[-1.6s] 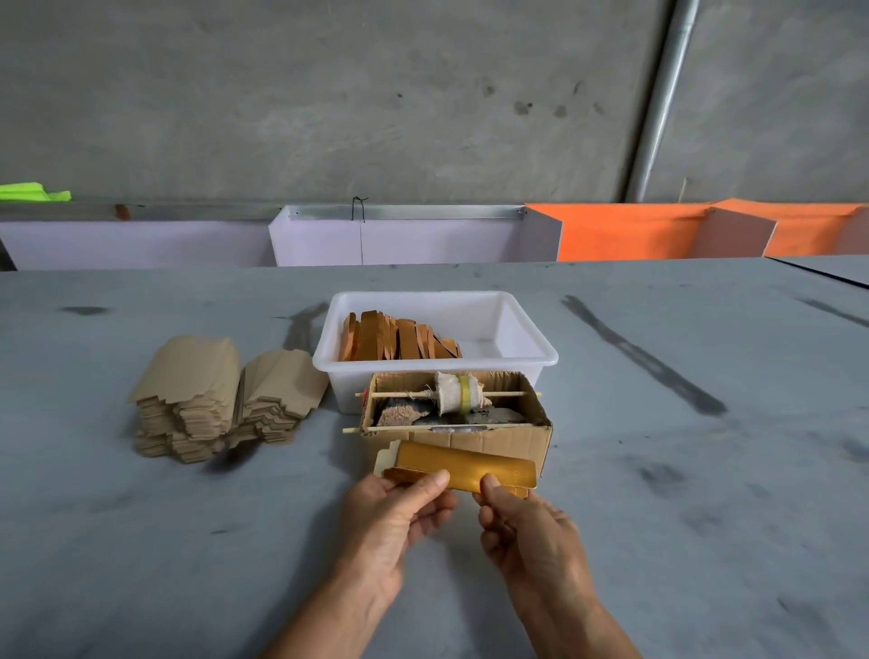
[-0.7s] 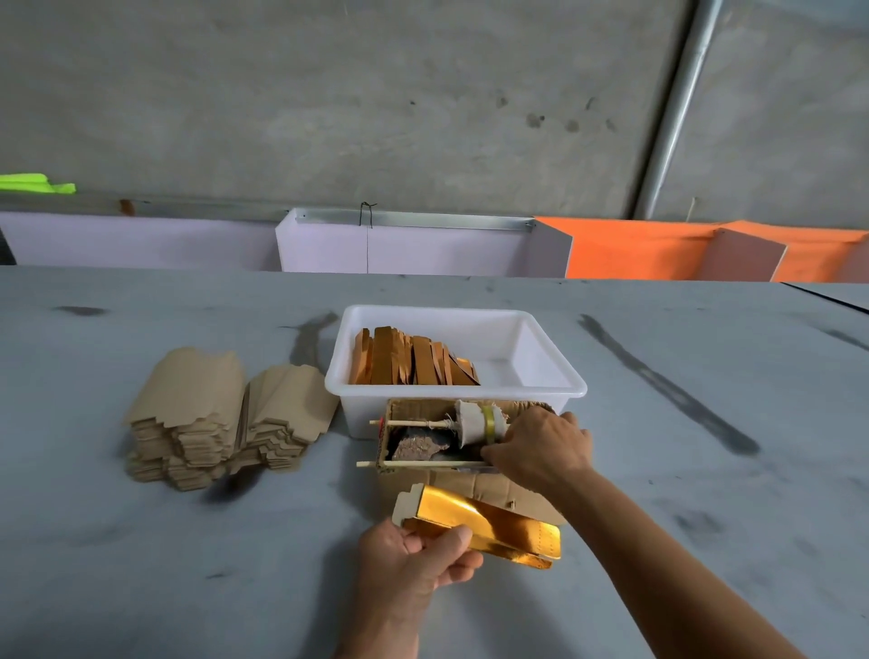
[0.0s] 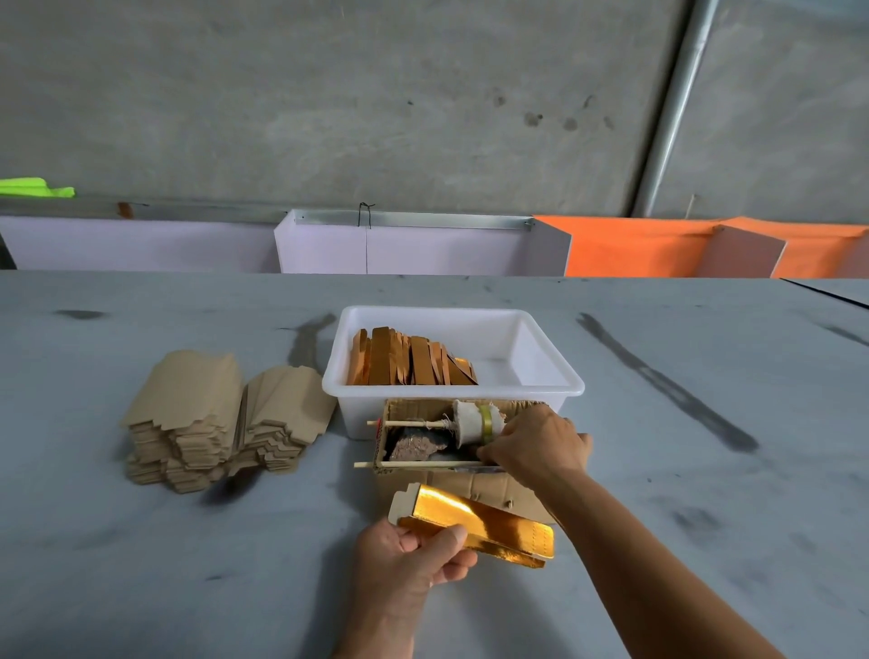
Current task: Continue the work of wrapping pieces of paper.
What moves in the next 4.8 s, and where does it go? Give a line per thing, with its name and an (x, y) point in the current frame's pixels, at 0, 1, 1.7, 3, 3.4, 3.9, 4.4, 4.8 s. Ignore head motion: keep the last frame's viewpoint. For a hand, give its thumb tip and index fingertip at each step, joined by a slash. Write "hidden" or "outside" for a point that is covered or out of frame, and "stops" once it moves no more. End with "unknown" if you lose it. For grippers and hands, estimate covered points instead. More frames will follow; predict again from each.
gold foil paper blank: (474, 523) (471, 510) (467, 510) (458, 521) (459, 513) (456, 516) (453, 520) (446, 519)
left hand: (462, 535)/(454, 526) (462, 520)/(451, 508) (461, 519)/(452, 511) (456, 532)/(448, 533) (452, 523)/(447, 518) (450, 526)/(442, 520) (450, 530)/(443, 527) (448, 530)/(448, 524)
right hand: (479, 436)/(508, 425) (492, 439)/(504, 415) (497, 474)/(508, 468) (518, 500)/(501, 471) (476, 559)/(492, 550) (467, 551)/(473, 547) (462, 551)/(464, 537) (458, 550)/(455, 530)

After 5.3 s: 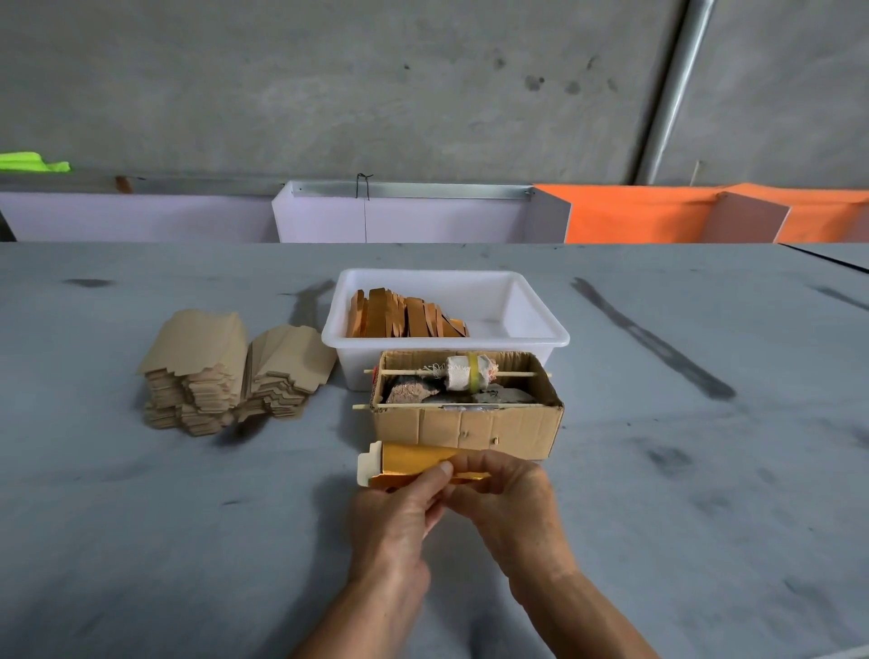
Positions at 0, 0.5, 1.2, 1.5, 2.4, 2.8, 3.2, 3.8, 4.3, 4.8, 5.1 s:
gold foil paper blank: (426, 461) (434, 463) (449, 444) (461, 445) (469, 481) (476, 470) (474, 461) (472, 380) (437, 301) (423, 309) hidden
left hand: (449, 470)/(437, 461) (445, 461)/(427, 455) (456, 438)/(432, 430) (468, 440)/(437, 434) (485, 486)/(469, 477) (454, 472)/(438, 465) (455, 478)/(445, 477) (435, 403)/(439, 401) (395, 341)/(401, 319) (389, 349)/(393, 327) (322, 346)/(328, 320)
right hand: (437, 492)/(435, 473) (435, 497)/(472, 453) (450, 481)/(485, 446) (463, 477)/(497, 438) (464, 505)/(463, 491) (473, 471)/(484, 462) (469, 461)/(480, 461) (460, 386)/(458, 379) (433, 328)/(438, 314) (452, 316)/(442, 319) (334, 313)/(332, 311)

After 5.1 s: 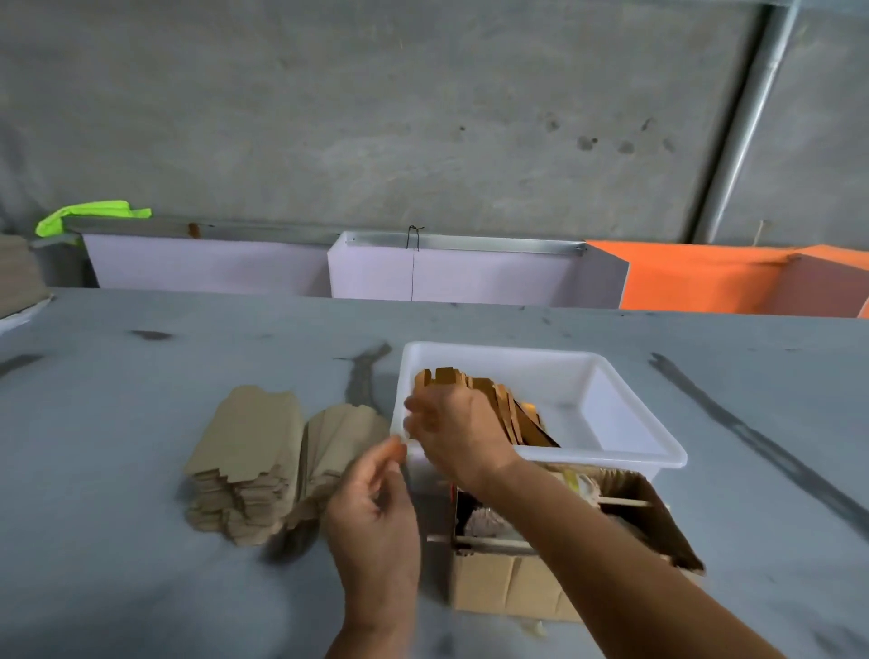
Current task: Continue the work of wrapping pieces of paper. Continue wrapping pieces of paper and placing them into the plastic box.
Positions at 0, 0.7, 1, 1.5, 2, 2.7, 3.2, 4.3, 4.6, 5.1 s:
gold foil paper blank: (349, 438) (349, 438) (349, 438) (356, 439) (355, 437) (400, 473) (539, 620) outside outside outside
left hand: (394, 458)/(406, 431) (301, 491)/(301, 458) (296, 500)/(298, 465) (304, 505)/(306, 472) (304, 509)/(306, 475) (334, 449)/(289, 418) (461, 573)/(476, 572) outside outside outside
right hand: (407, 412)/(403, 406) (322, 476)/(333, 495) (325, 491)/(333, 486) (334, 480)/(345, 468) (342, 462)/(347, 457) (435, 448)/(437, 474) (598, 597)/(594, 601) outside outside outside

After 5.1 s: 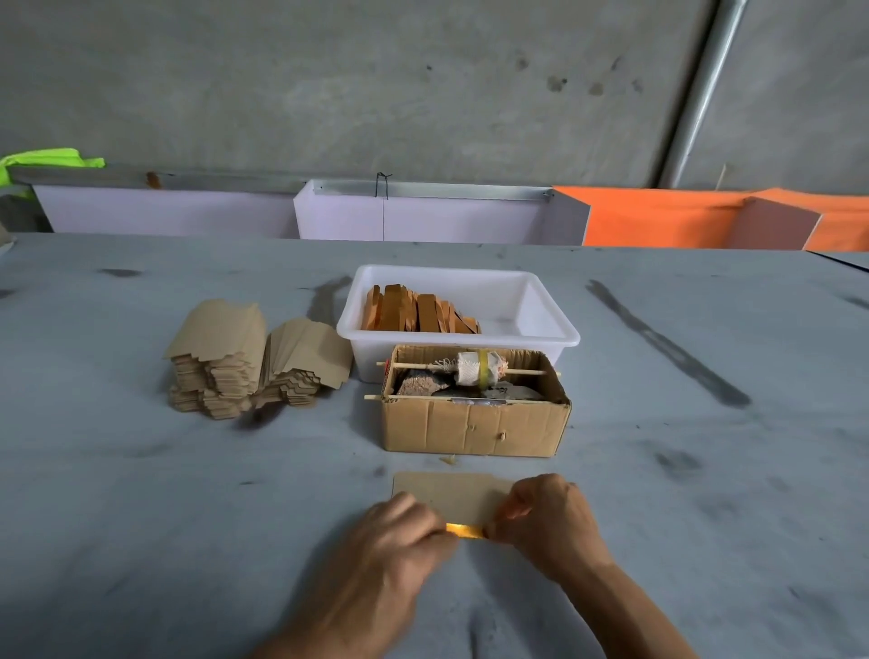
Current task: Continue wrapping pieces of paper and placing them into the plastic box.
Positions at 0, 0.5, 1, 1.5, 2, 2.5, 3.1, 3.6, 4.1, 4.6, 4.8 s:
gold foil paper blank: (451, 503) (456, 495) (460, 491) (453, 488) (456, 485) (458, 515) (485, 455) (480, 466) (477, 464) (471, 529) (476, 533)
left hand: (422, 543)/(446, 550) (412, 556)/(453, 536) (415, 561)/(450, 541) (426, 529)/(412, 497) (444, 513)/(441, 494) (448, 498)/(468, 468) (457, 496)/(463, 461) (457, 499)/(462, 475) (465, 502)/(462, 486) (447, 476)/(465, 480) (457, 503)/(459, 492)
right hand: (497, 510)/(497, 509) (494, 505)/(488, 498) (475, 579)/(468, 572) (500, 585)/(502, 561) (468, 540)/(481, 546) (512, 498)/(493, 483) (524, 483)/(521, 462) (524, 508)/(513, 493) (515, 497)/(517, 498) (516, 509)/(514, 512) (513, 497)/(503, 505)

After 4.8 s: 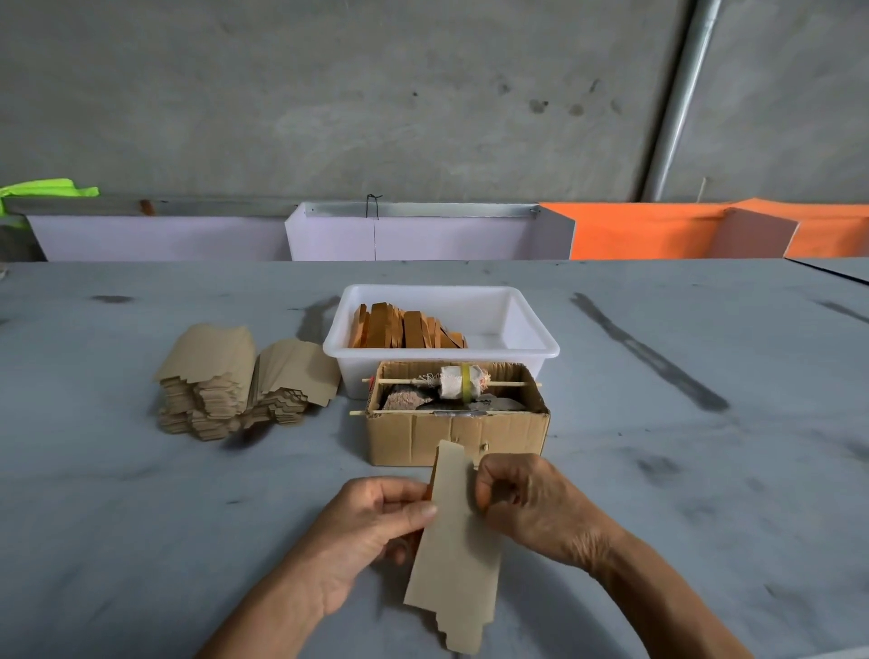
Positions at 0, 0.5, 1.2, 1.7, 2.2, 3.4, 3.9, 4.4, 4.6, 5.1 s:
gold foil paper blank: (458, 543) (431, 469) (433, 529) (436, 520) (432, 540) (429, 527) (433, 536) (440, 526) (448, 530) (433, 491)
left hand: (438, 514)/(441, 503) (414, 479)/(408, 476) (413, 502)/(413, 490) (427, 496)/(426, 486) (424, 494)/(435, 494) (416, 482)/(413, 489) (391, 492)/(403, 489) (401, 482)/(411, 466) (419, 475)/(431, 464) (392, 489)/(396, 468)
right hand: (494, 507)/(481, 514) (478, 472)/(475, 476) (464, 494)/(465, 487) (463, 495)/(459, 489) (451, 498)/(458, 486) (453, 488)/(443, 497) (471, 499)/(462, 488) (491, 491)/(472, 475) (468, 479)/(466, 486) (508, 499)/(498, 446)

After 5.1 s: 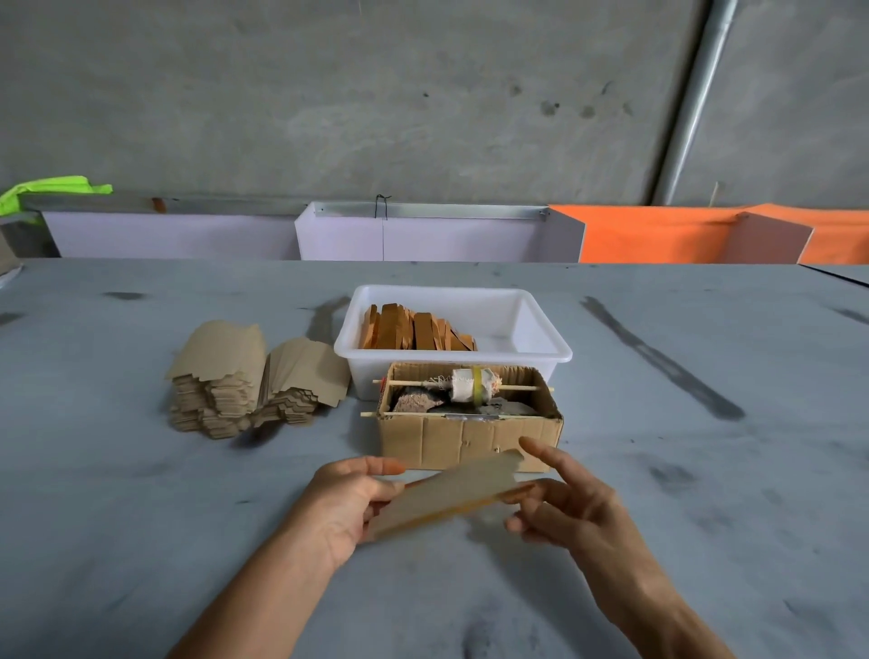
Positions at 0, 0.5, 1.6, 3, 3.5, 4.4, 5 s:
gold foil paper blank: (445, 495) (471, 451) (460, 457) (459, 444) (472, 454) (470, 456) (456, 458)
left hand: (403, 492)/(408, 471) (425, 477)/(424, 444) (425, 454)/(424, 458) (436, 454)/(417, 418) (464, 474)/(434, 434) (426, 475)/(441, 458) (425, 481)/(425, 453)
right hand: (522, 505)/(512, 451) (507, 467)/(500, 488) (505, 456)/(492, 467) (486, 470)/(535, 436) (467, 478)/(488, 458) (490, 472)/(496, 452) (468, 498)/(457, 478)

